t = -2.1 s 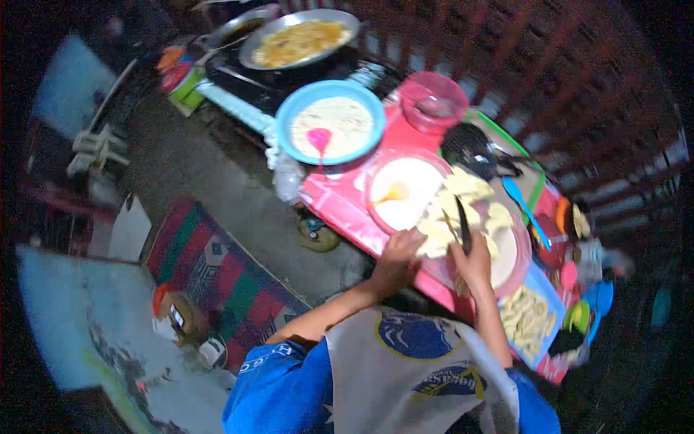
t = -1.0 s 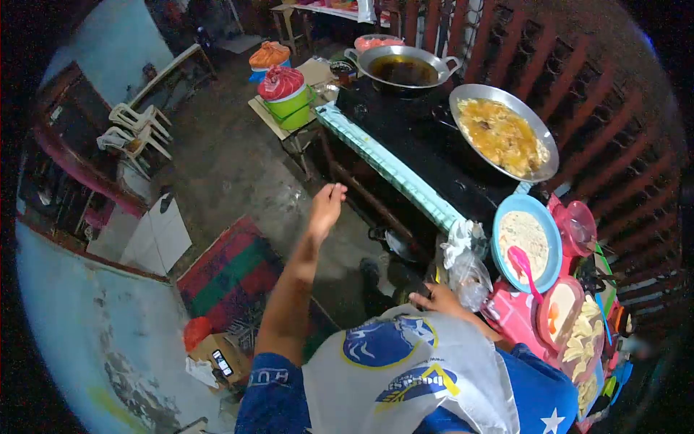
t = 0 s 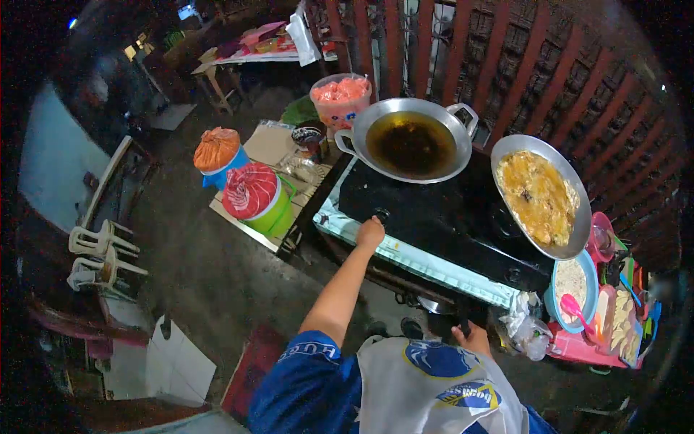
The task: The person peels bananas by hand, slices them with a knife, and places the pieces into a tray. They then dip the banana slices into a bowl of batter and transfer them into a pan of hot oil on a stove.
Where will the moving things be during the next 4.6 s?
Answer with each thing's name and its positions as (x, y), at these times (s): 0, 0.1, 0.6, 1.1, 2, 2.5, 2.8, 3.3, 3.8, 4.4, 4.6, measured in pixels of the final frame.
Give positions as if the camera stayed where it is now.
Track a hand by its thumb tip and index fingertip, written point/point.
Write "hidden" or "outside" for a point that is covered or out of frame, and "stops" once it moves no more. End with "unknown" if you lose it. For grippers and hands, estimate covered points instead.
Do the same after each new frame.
dark kitchen knife: (463, 320) (457, 327) (507, 385) outside (610, 405) (632, 385) hidden (653, 348) (642, 351) stops
long peeled banana: hidden hidden hidden hidden hidden hidden (647, 360) (649, 344) (641, 340) stops
left hand: (374, 216)/(375, 227) (374, 217)/(378, 229) (379, 245)/(390, 250) (524, 390)/(520, 390) (634, 360)/(632, 359) (635, 361)/(635, 352) (649, 358)/(646, 360) (650, 333)/(651, 331) (647, 326)/(646, 323) stops
right hand: (454, 330)/(465, 323) (449, 337)/(456, 336) (494, 390)/(496, 389) outside (598, 414)/(594, 414) (630, 386)/(628, 385) unknown

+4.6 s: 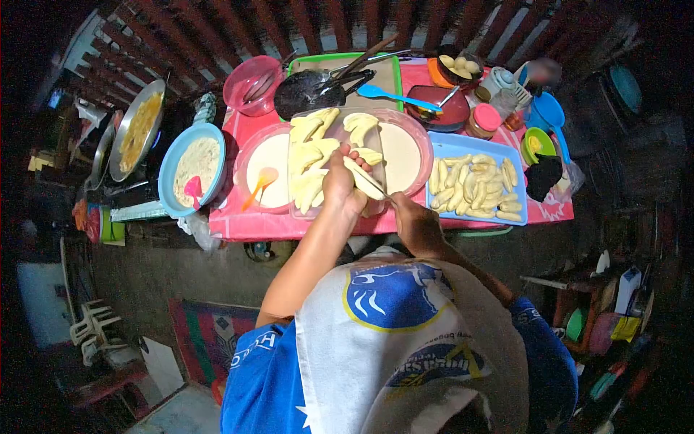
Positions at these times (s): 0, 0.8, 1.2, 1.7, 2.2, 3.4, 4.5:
dark kitchen knife: (383, 192) (373, 195) (372, 194) (381, 201) (374, 196) (369, 191) (372, 198)
long peeled banana: (363, 179) (359, 184) (332, 170) (349, 171) (354, 177) (346, 179) (354, 180)
left hand: (333, 150)/(350, 147) (329, 158)/(346, 152) (300, 149)/(316, 139) (311, 146)/(330, 141) (319, 152)/(336, 148) (314, 157)/(329, 151) (320, 156)/(335, 152)
right hand: (398, 208)/(394, 196) (371, 201)/(367, 175) (388, 212)/(387, 200) (399, 214)/(396, 204) (392, 209)/(391, 205) (373, 205)/(377, 198) (383, 207)/(381, 199)

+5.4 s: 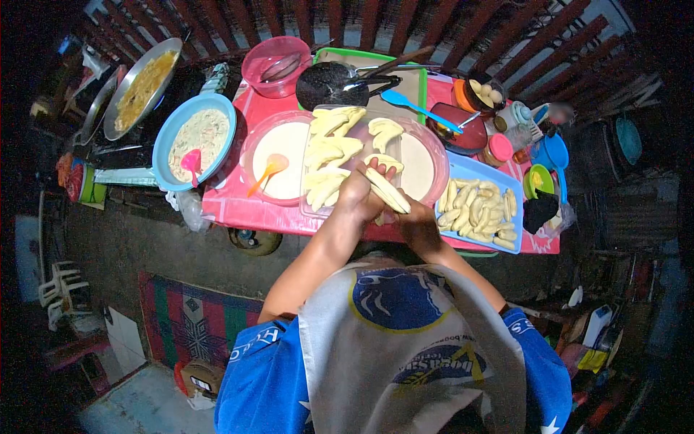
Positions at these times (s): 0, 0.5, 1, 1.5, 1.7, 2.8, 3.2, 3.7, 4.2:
dark kitchen knife: hidden hidden (451, 203) (482, 197) (472, 191) (435, 177) (423, 136) (405, 130) (466, 249)
long peeled banana: (387, 190) (389, 194) (430, 207) (444, 209) (424, 187) (392, 174) (388, 129) stops
left hand: (357, 161)/(376, 159) (363, 165)/(379, 163) (433, 194)/(445, 202) (448, 210)/(444, 192) (429, 189)/(413, 169) (384, 160)/(382, 151) (367, 117)/(365, 110) (369, 140)/(373, 123) (454, 173)/(455, 160)
right hand: (393, 205)/(392, 198) (397, 201)/(397, 197) (473, 219)/(466, 197) (459, 214)/(453, 207) (445, 200)/(439, 199) (409, 177)/(405, 179) (400, 131)/(405, 137) (388, 132)/(403, 129) (448, 265)/(446, 267)

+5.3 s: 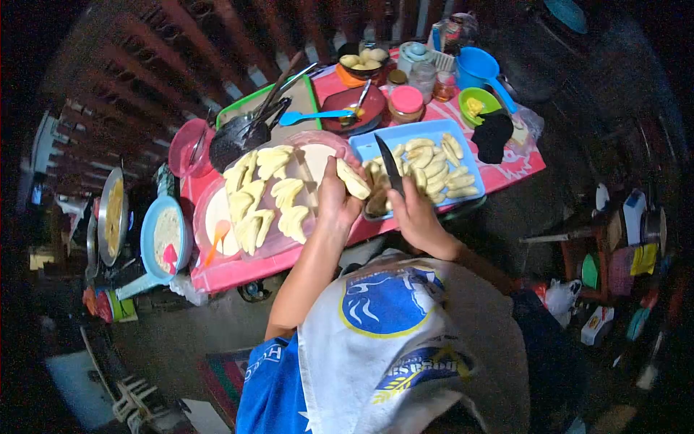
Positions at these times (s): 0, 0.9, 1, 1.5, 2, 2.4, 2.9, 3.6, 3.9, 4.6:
dark kitchen knife: (393, 174) (346, 202) (342, 201) (328, 202) (332, 203) (334, 207) (336, 213) (323, 212) (317, 213) hidden
short peeled banana: (352, 179) (325, 190) (324, 191) (309, 190) (312, 194) (309, 199) (281, 195) (293, 198) (297, 201) (298, 209)
left hand: (330, 158)/(345, 149) (296, 169)/(312, 161) (295, 171)/(310, 163) (282, 172)/(295, 163) (289, 175)/(299, 168) (282, 182)/(295, 172) (252, 183)/(264, 169) (262, 183)/(276, 172) (266, 187)/(281, 176) (270, 196)/(282, 184)
right hand: (386, 201)/(386, 189) (354, 216)/(359, 210) (349, 214)/(354, 209) (335, 213)/(340, 207) (337, 212)/(337, 203) (334, 211)/(330, 199) (347, 227)/(351, 220) (335, 226)/(335, 219) (329, 225)/(329, 221) (322, 221)/(318, 209)

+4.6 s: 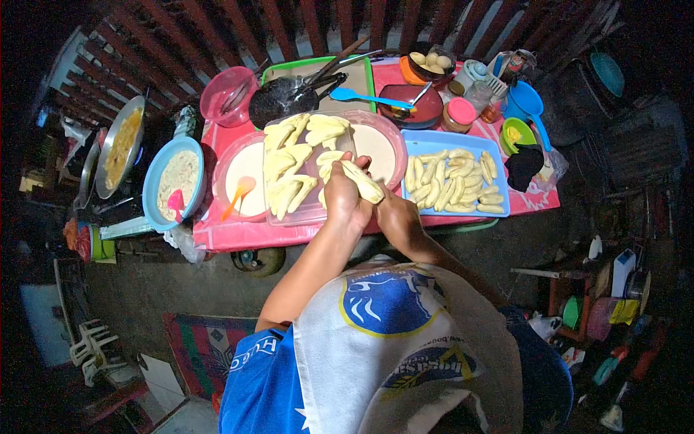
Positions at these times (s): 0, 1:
left hand: (336, 161)/(351, 153) (327, 150)/(344, 141)
right hand: (380, 201)/(378, 188) (393, 214)/(394, 204)

